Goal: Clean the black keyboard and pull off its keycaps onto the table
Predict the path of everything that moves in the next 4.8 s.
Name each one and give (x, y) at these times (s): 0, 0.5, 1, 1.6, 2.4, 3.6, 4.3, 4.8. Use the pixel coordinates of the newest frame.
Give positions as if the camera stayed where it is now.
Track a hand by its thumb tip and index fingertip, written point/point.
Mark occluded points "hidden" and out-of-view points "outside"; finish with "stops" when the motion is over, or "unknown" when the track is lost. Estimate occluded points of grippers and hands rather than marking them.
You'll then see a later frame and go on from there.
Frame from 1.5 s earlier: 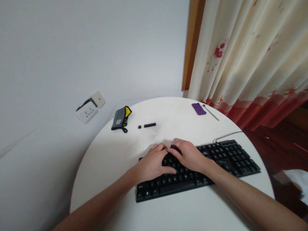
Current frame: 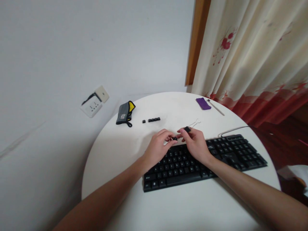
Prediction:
wire keycap puller with black handle: (187, 130) (186, 133) (187, 133) (186, 135) (187, 136) (176, 115) (169, 114) (168, 115)
black keycap: (175, 138) (172, 136) (172, 133) (171, 131) (174, 135) (168, 118) (163, 118) (163, 118)
left hand: (177, 141)/(177, 138) (174, 138)/(175, 137) (172, 133)/(172, 134) (169, 130)/(170, 131) (175, 138)/(174, 133) (139, 118)/(143, 119) stops
right hand: (180, 130)/(177, 133) (178, 132)/(174, 135) (180, 132)/(176, 131) (179, 134)/(174, 131) (177, 137)/(174, 133) (170, 119)/(170, 118) (165, 120)/(165, 118) (165, 120)/(165, 118)

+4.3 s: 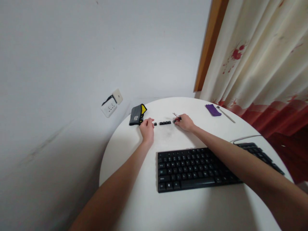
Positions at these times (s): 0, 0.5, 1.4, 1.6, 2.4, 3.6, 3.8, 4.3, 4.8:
wire keycap puller with black handle: (179, 118) (178, 118) (179, 118) (179, 118) (179, 118) (201, 117) (202, 130) (200, 138) (195, 142)
left hand: (151, 119)/(154, 121) (151, 119)/(155, 121) (152, 119)/(156, 121) (152, 119)/(156, 121) (153, 119)/(156, 122) (171, 126)/(172, 131) (184, 138)/(185, 143) (188, 145)/(191, 150) (189, 148)/(190, 152)
right hand: (176, 123)/(175, 121) (175, 124)/(175, 121) (175, 124)/(175, 121) (175, 124)/(175, 121) (175, 124)/(175, 122) (198, 114)/(192, 121) (198, 130)/(193, 134) (195, 140)/(194, 146) (192, 143)/(193, 149)

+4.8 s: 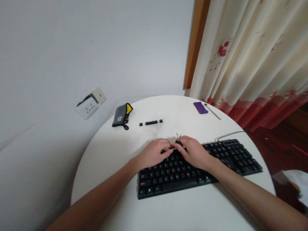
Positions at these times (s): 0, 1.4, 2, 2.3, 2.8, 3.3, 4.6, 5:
wire keycap puller with black handle: (179, 142) (184, 134) (183, 136) (184, 136) (184, 136) (186, 136) (185, 144) (189, 126)
black keycap: hidden (176, 149) (173, 145) (173, 144) (173, 148) (172, 142) (173, 143) (177, 125)
left hand: (173, 150)/(174, 153) (175, 153)/(177, 148) (172, 147)/(174, 144) (172, 147)/(175, 143) (173, 150)/(178, 148) (172, 146)/(174, 141) (172, 145)/(171, 142) (156, 128)/(160, 134)
right hand: (175, 145)/(177, 151) (178, 136)/(177, 143) (177, 137)/(173, 143) (177, 137)/(173, 142) (178, 137)/(174, 144) (181, 136)/(175, 136) (174, 146)/(171, 143) (177, 128)/(177, 125)

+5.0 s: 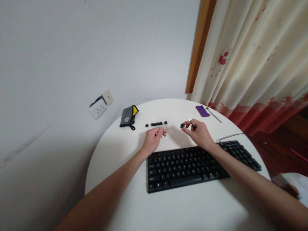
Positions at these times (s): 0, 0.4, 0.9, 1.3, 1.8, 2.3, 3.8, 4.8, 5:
wire keycap puller with black handle: (193, 126) (176, 118) (173, 118) (173, 118) (179, 112) (193, 130) (189, 136) (193, 132) (191, 135)
black keycap: (182, 126) (171, 122) (168, 122) stops
left hand: (163, 128)/(167, 134) (166, 134)/(167, 140) (166, 134)/(167, 140) (166, 134)/(168, 140) (166, 134)/(167, 140) (166, 135)/(167, 141) (167, 136)/(167, 141) (179, 145)/(179, 140) (182, 150)/(182, 144)
right hand: (182, 128)/(182, 126) (172, 123)/(171, 122) (170, 124)/(169, 122) (170, 124)/(169, 122) (174, 114)/(173, 113) (191, 125)/(186, 130) (184, 138)/(185, 146) (187, 132)/(185, 139) (184, 135)/(183, 143)

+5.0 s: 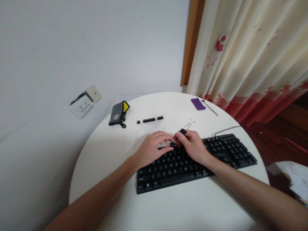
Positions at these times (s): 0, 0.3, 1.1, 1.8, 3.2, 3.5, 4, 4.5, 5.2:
wire keycap puller with black handle: (183, 132) (182, 132) (181, 133) (185, 132) (185, 136) (186, 115) (170, 114) stops
black keycap: (173, 144) (172, 144) (173, 147) (170, 140) (172, 136) (177, 118) (166, 117) stops
left hand: (173, 149)/(174, 142) (172, 147)/(175, 143) (173, 149)/(177, 147) (171, 144)/(171, 141) (170, 141)/(168, 138) (168, 139)/(168, 146) stops
right hand: (176, 133)/(174, 141) (175, 133)/(173, 142) (174, 136)/(174, 144) (179, 132)/(174, 133) (174, 138)/(173, 136) (178, 120)/(177, 117) (167, 119)/(166, 117) stops

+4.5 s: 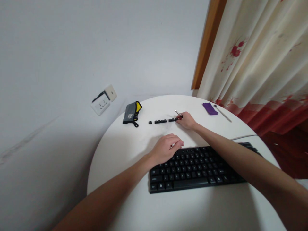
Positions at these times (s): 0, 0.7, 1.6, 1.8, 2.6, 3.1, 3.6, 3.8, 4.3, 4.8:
wire keycap puller with black handle: (181, 116) (181, 116) (189, 110) (202, 108) (204, 134) (202, 138) (199, 135) (198, 134) (202, 129) (197, 136)
black keycap: hidden hidden hidden hidden hidden hidden hidden hidden (195, 142) (187, 147)
left hand: (182, 142)/(183, 149) (182, 142)/(183, 149) (182, 142)/(182, 150) (182, 143)/(182, 150) (184, 145)/(184, 151) (185, 145)/(185, 151) (185, 145)/(185, 152) (185, 145)/(185, 152) (185, 146)/(186, 148) (186, 150)/(186, 146)
right hand: (178, 122)/(176, 119) (177, 122)/(176, 119) (184, 112)/(182, 112) (198, 106)/(192, 108) (201, 136)/(199, 139) (198, 142)/(197, 146) (194, 137)/(196, 146) (194, 136)/(196, 145) (197, 130)/(194, 137) (191, 137)/(187, 143)

